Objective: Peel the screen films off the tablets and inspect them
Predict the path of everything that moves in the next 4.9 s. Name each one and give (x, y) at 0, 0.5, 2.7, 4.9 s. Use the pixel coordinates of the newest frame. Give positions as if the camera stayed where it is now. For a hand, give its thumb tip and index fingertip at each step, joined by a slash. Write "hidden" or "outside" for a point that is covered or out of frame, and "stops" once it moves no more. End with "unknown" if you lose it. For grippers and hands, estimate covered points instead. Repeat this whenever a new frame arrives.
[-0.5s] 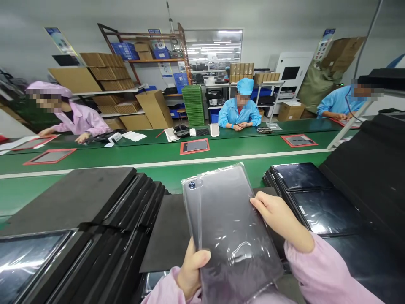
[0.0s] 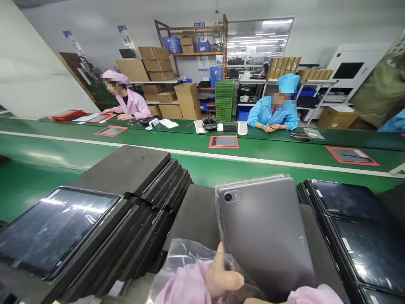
grey tablet in clear film: (266, 236) (258, 235) (308, 230) (308, 230)
grey tablet in clear film: hidden hidden (253, 231) (241, 224)
left hand: (242, 283)/(241, 241) (236, 275)/(239, 237) (231, 250)/(234, 228) (220, 238)/(222, 226)

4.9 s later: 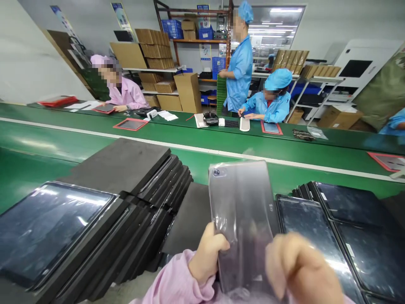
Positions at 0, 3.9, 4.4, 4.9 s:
grey tablet in clear film: hidden hidden (215, 216) (206, 232)
grey tablet in clear film: hidden (372, 199) (375, 204) (357, 198)
left hand: (225, 244)/(227, 231) (352, 175)/(351, 173) (369, 195)/(352, 183) (194, 216)/(193, 205)

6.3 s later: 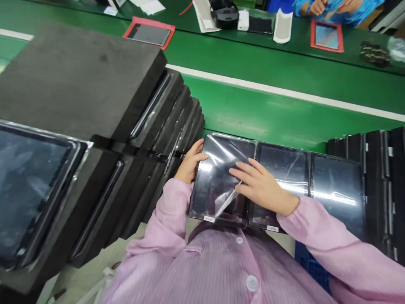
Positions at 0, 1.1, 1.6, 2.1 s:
grey tablet in clear film: (223, 179) (237, 172) stops
clear screen film: (221, 179) (227, 172) (225, 169) (225, 169)
clear screen film: (283, 177) (286, 191) (271, 175) (280, 141)
left hand: (208, 155)/(205, 139) (255, 197)/(246, 171) (252, 177)/(252, 153) (244, 172)/(257, 162)
right hand: (236, 185)/(235, 188) (303, 198)/(297, 206) (308, 216)/(290, 214) (293, 157)/(289, 161)

